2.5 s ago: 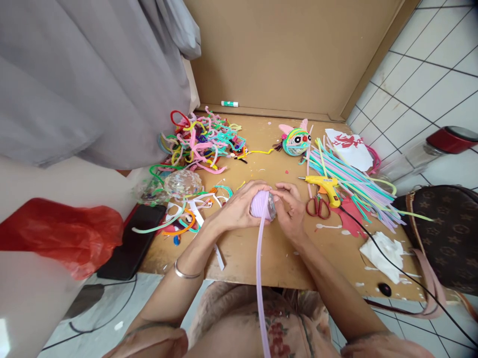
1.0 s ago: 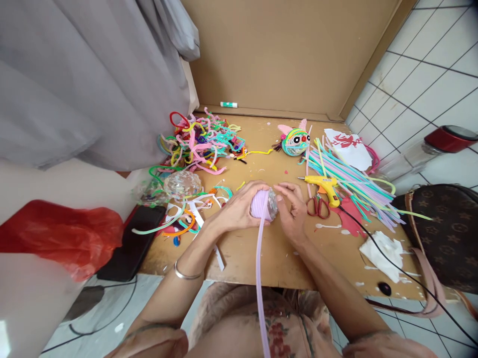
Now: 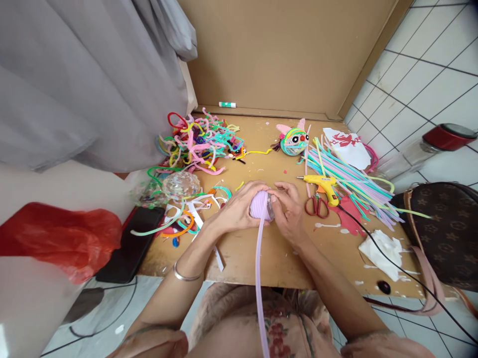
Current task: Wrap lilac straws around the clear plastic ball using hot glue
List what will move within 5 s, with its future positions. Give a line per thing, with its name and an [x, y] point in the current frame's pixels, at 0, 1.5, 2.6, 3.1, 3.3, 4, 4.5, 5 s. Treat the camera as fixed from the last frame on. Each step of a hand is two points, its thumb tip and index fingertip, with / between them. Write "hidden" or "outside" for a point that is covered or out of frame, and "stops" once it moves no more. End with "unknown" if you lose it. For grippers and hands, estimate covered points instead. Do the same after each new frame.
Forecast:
clear plastic ball wrapped in lilac straws: [261, 206] [261, 203] [261, 203] [260, 204] [260, 202] [261, 204] [259, 198] [257, 195]
long lilac straw: [258, 283] [288, 278] [319, 276] [328, 273] [329, 270] [327, 268] [282, 270] [254, 266]
left hand: [268, 224]/[271, 190] [265, 218]/[272, 189] [266, 218]/[272, 190] [264, 217]/[271, 190] [265, 218]/[272, 185] [265, 219]/[271, 191] [263, 212]/[264, 186] [261, 208]/[260, 181]
right hand: [274, 198]/[265, 193] [272, 209]/[263, 207] [275, 211]/[276, 207] [273, 211]/[269, 210] [273, 211]/[269, 211] [271, 209]/[268, 209] [292, 192]/[293, 192] [317, 188]/[333, 187]

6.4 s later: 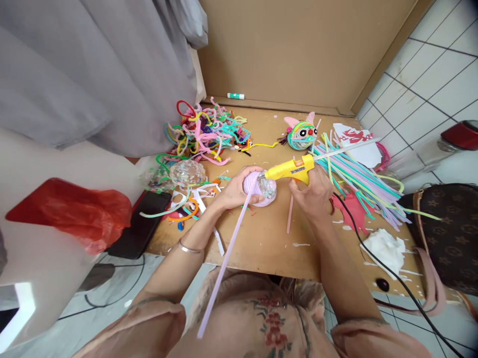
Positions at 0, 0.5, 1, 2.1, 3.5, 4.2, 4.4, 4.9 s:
long lilac straw: [226, 259] [228, 258] [229, 258] [228, 259] [234, 253] [259, 262] [263, 257] [264, 261]
yellow hot glue gun: [293, 169] [292, 169] [293, 168] [293, 168] [307, 165] [302, 172] stops
right hand: [295, 179]/[299, 176] [295, 179]/[298, 177] [297, 179]/[300, 178] [297, 179]/[299, 178] [301, 173]/[310, 174] [299, 174]/[309, 165] [265, 202]/[255, 191] [306, 184]/[316, 183]

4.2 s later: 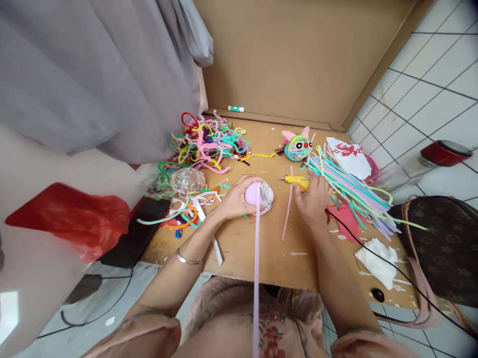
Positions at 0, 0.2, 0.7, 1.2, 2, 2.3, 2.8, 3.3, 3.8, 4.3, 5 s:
long lilac straw: [257, 271] [262, 265] [262, 270] [258, 268] [255, 271] [255, 272] [255, 271] [257, 268] [327, 246] [335, 239] [325, 242]
yellow hot glue gun: [299, 182] [302, 185] [301, 184] [315, 172] [339, 174] [315, 175] [305, 182] stops
pink straw: [288, 207] [288, 207] [288, 207] [291, 196] [316, 207] [319, 206] [326, 203] [333, 200] stops
left hand: [263, 208]/[263, 183] [259, 204]/[261, 181] [261, 207]/[262, 182] [261, 207]/[261, 183] [262, 209]/[262, 183] [262, 208]/[262, 183] [261, 208]/[262, 183] [261, 207]/[262, 183] [259, 209]/[262, 184] [258, 208]/[262, 184] [255, 192]/[261, 184]
right hand: [296, 184]/[305, 175] [263, 211]/[254, 199] [303, 194]/[311, 193] [311, 184]/[316, 184] [327, 185]/[330, 178] [314, 188]/[315, 184] [309, 192]/[312, 188] [261, 210]/[257, 195] [272, 200]/[266, 196] [267, 201]/[263, 201] [265, 203]/[262, 202]

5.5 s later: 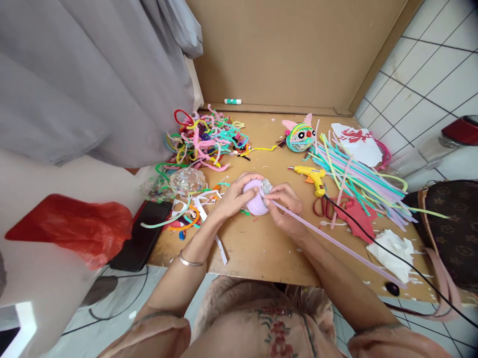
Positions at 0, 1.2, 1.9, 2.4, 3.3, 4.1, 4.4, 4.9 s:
left hand: [258, 189]/[263, 181] [260, 189]/[259, 183] [264, 191]/[261, 189] [263, 194]/[263, 189] [264, 195]/[264, 191] [265, 201]/[267, 190] [266, 201]/[267, 182] [265, 201]/[267, 183]

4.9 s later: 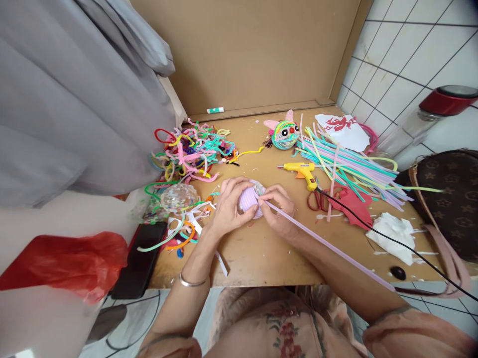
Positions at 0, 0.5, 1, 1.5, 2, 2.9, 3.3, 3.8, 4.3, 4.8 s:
left hand: [256, 205]/[255, 187] [256, 205]/[253, 192] [256, 205]/[254, 192] [258, 206]/[254, 190] [256, 206]/[254, 195] [258, 206]/[256, 195] [258, 206]/[257, 192] [257, 206]/[257, 193] [267, 218]/[257, 192] [264, 211]/[259, 190]

